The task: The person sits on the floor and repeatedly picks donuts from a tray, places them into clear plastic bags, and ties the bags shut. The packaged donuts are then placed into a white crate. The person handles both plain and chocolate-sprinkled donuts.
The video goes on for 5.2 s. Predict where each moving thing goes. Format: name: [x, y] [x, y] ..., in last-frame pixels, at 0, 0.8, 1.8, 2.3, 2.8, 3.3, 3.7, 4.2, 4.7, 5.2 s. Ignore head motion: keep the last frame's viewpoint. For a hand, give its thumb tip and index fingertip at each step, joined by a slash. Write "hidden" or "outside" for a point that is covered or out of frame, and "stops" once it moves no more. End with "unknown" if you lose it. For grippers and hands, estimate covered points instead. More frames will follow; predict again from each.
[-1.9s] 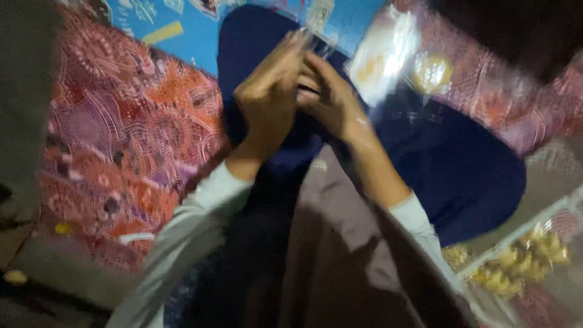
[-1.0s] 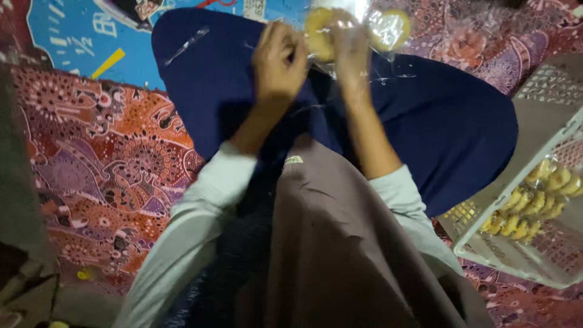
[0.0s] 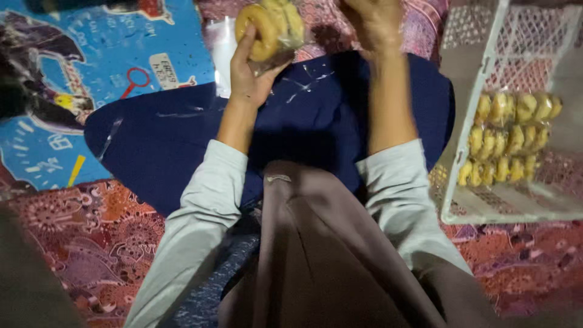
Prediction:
stack of clear plastic bags: [223, 53] [233, 58] [226, 70] [208, 73] stops
bagged donut: [258, 33] [490, 64] hidden hidden hidden hidden hidden hidden hidden hidden
clear plastic bag with yellow logo: hidden hidden hidden outside outside outside [100, 185] [110, 189] [117, 172] [131, 198]
chocolate-sprinkled donut: hidden hidden hidden hidden hidden outside [105, 191] [116, 192] [120, 180] [136, 201]
left hand: [246, 31]/[262, 19] [208, 48]/[207, 38] [185, 33]/[181, 26] outside outside [79, 80]/[14, 37] [76, 183]/[84, 168] [98, 184]/[93, 177] [108, 169]/[108, 164] [105, 176]/[104, 164]
right hand: outside/[340, 10] [474, 45]/[491, 32] [215, 46]/[204, 31] outside unknown

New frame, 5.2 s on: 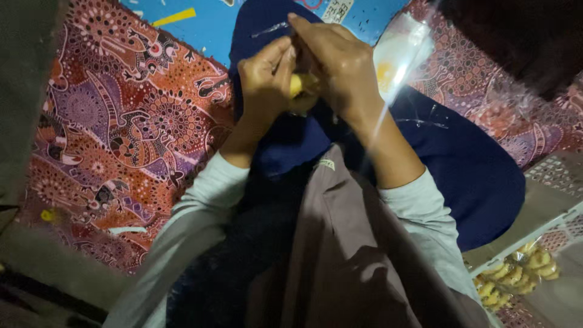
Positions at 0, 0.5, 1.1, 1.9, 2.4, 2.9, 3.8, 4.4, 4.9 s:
stack of clear plastic bags: [399, 56] [399, 56] [399, 56] [399, 56] [399, 56] [399, 56] [409, 54] [438, 51] [418, 38]
clear plastic bag with yellow logo: [301, 84] [298, 57] [319, 82] [329, 48] [336, 21] [303, 42] [444, 70] hidden hidden
chocolate-sprinkled donut: [301, 89] [303, 75] [318, 93] [324, 60] [329, 35] [300, 50] [444, 70] [449, 66] [452, 63]
left hand: [292, 44]/[297, 35] [280, 46]/[269, 16] [302, 82]/[301, 77] outside [324, 18]/[318, 2] [268, 13]/[270, 15] [402, 38]/[415, 18] outside outside
right hand: [309, 45]/[302, 18] [315, 64]/[310, 43] [325, 33]/[316, 44] unknown

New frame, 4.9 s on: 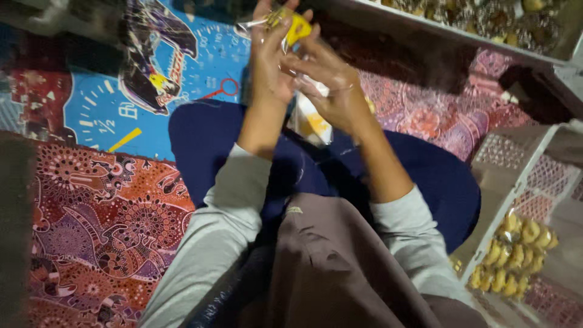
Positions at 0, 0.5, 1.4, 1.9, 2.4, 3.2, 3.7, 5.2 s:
clear plastic bag with yellow logo: [284, 29] [251, 1] [227, 132] [219, 156] [217, 139] [216, 146] [235, 132] [362, 115]
chocolate-sprinkled donut: hidden hidden [223, 141] [220, 162] [216, 149] [218, 144] [235, 132] [363, 115]
left hand: [288, 25]/[272, 2] outside [218, 131]/[220, 122] [207, 139]/[206, 130] [192, 138]/[180, 126] [196, 149]/[200, 152] [222, 147]/[223, 151] unknown
right hand: [316, 73]/[313, 51] outside [241, 127]/[238, 117] [215, 142]/[200, 126] [241, 147]/[234, 136] [223, 137]/[232, 134] [252, 120]/[259, 104] outside

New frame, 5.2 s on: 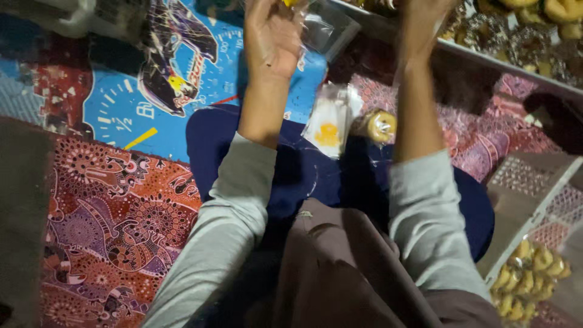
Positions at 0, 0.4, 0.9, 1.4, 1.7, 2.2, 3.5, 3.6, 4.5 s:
clear plastic bag with yellow logo: hidden hidden [310, 39] [230, 160] [241, 169] [251, 149] [254, 171] [240, 163] [234, 169]
chocolate-sprinkled donut: hidden outside [315, 36] [231, 169] [243, 173] [252, 155] [250, 178] [238, 174] [233, 177]
right hand: [366, 4]/[360, 2] [367, 5]/outside [296, 47]/outside [231, 148]/[236, 144] [240, 156]/[227, 144] [255, 157]/[251, 141] [282, 121]/[283, 117] [296, 117]/[296, 107] [290, 120]/[290, 103]

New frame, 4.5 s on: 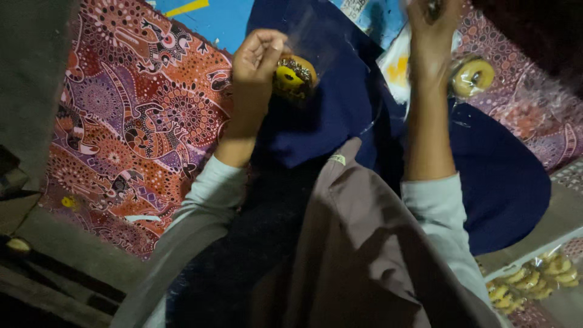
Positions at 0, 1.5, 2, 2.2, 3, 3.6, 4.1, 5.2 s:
stack of clear plastic bags: [403, 60] [403, 60] [403, 60] [433, 31] [426, 21] [424, 19] [449, 20] [464, 41]
clear plastic bag with yellow logo: [472, 77] [472, 76] outside outside [572, 228] hidden hidden hidden
chocolate-sprinkled donut: [473, 77] [473, 76] outside outside [574, 229] hidden hidden hidden
clear plastic bag with yellow logo: [297, 66] [487, 69] outside outside hidden hidden hidden hidden
chocolate-sprinkled donut: [293, 77] [487, 69] outside outside hidden hidden hidden hidden
right hand: [391, 19]/outside [488, 71]/[492, 70] outside outside [543, 199]/[582, 209] outside outside outside

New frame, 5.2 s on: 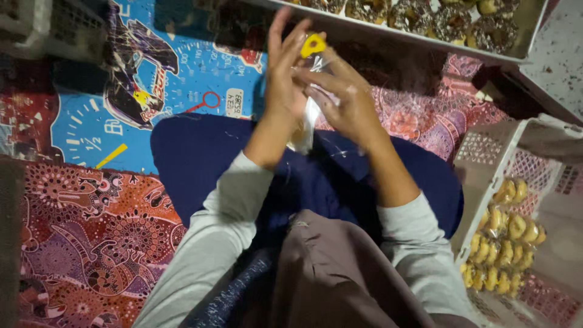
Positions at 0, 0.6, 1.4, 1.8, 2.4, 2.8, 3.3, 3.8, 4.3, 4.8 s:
clear plastic bag with yellow logo: [312, 50] [257, 30] [286, 66] [277, 92] [202, 176] [198, 184] [250, 121] [210, 200] [211, 198] [215, 199]
chocolate-sprinkled donut: hidden [363, 29] [291, 72] [274, 87] [203, 188] [201, 189] [252, 115] [212, 216] [213, 216] [217, 211]
left hand: [303, 50]/[287, 22] [221, 7]/[242, 7] [282, 68]/[283, 35] [301, 127]/[294, 117] [186, 169]/[193, 162] [192, 175]/[195, 165] [214, 165]/[197, 144] [201, 183]/[202, 184] [202, 183]/[206, 180] [202, 178]/[205, 175]
right hand: [324, 84]/[321, 69] [364, 45]/[390, 2] [288, 91]/[306, 57] [284, 98]/[289, 69] [208, 172]/[207, 168] [195, 180]/[164, 168] [247, 133]/[238, 121] [225, 149]/[219, 140] [207, 173]/[195, 159] [217, 179]/[204, 166]

